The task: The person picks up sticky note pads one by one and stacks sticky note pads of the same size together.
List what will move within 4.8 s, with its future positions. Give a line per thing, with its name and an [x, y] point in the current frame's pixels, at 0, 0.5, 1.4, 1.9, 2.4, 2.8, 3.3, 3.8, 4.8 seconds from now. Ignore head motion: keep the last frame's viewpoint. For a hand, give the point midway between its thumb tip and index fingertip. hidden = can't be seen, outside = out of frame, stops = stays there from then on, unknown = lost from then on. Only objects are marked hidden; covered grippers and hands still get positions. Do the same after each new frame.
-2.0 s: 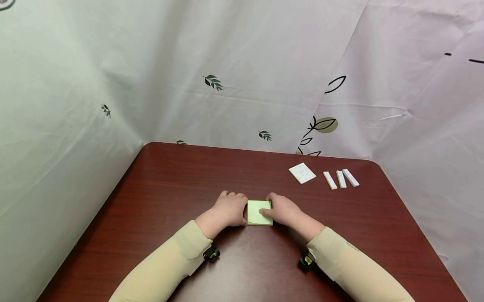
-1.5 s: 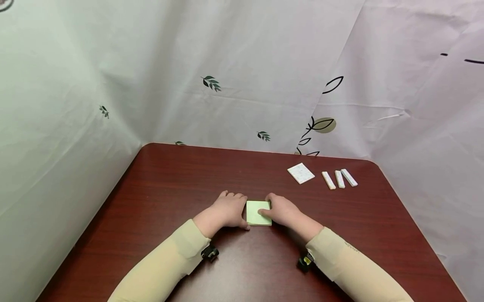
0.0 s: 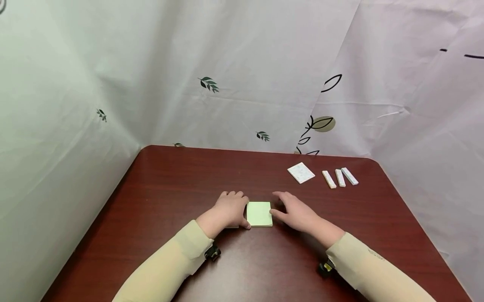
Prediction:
green square sticky note pad with white backing: [301, 173] [301, 173] [301, 173] [301, 173] [301, 173] [299, 172] [298, 174] [297, 178] [297, 208]
right hand: [269, 204] [291, 198] [294, 194] [297, 185] [301, 174] [303, 175] [302, 174] [303, 177] [299, 202]

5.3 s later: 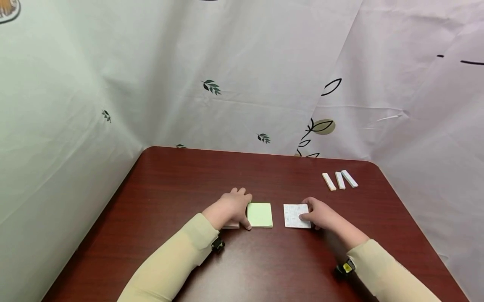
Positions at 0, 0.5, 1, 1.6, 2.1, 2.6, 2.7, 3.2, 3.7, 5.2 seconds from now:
right hand: [299, 213] [299, 215] [299, 215] [297, 210] [286, 216] [286, 218] [286, 219] [287, 216] [295, 207] [283, 211]

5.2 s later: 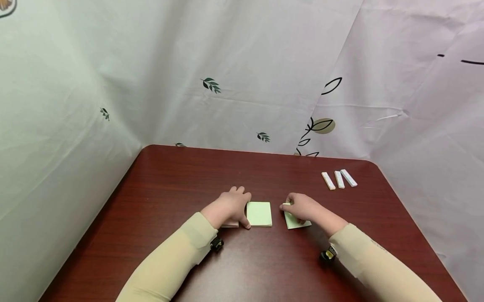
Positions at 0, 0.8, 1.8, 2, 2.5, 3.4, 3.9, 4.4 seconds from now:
green square sticky note pad with white backing: [296, 216] [293, 214] [293, 214] [293, 214] [293, 213] [293, 215] [290, 212] [282, 209]
right hand: [282, 210] [282, 207] [285, 207] [287, 207] [291, 208] [294, 210] [293, 203] [284, 202]

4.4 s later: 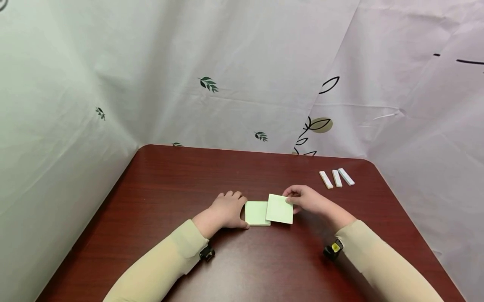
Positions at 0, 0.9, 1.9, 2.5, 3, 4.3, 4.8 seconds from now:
green square sticky note pad with white backing: [280, 209] [262, 211] [260, 211] stops
right hand: [282, 201] [262, 204] [261, 208] [259, 208] [259, 208] [299, 206] [302, 206]

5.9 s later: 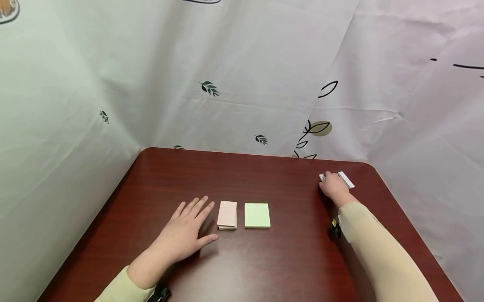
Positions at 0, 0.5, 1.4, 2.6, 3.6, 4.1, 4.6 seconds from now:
narrow yellow sticky note pad: [324, 180] [322, 182] [303, 210] [295, 216] [295, 213] [299, 214] [299, 215]
right hand: [323, 180] [323, 182] [299, 204] [290, 212] [292, 213] stops

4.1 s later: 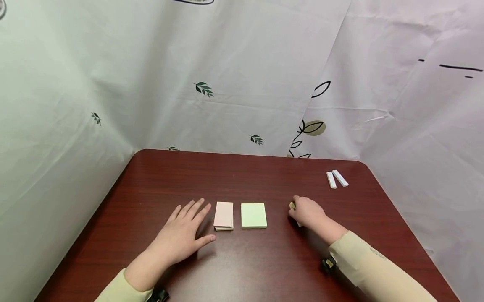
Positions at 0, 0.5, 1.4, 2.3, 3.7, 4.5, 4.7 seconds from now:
narrow yellow sticky note pad: [295, 213] [295, 214] [283, 217] stops
right hand: [292, 212] [290, 210] [281, 212] [279, 211] [292, 208] [303, 214] [305, 215]

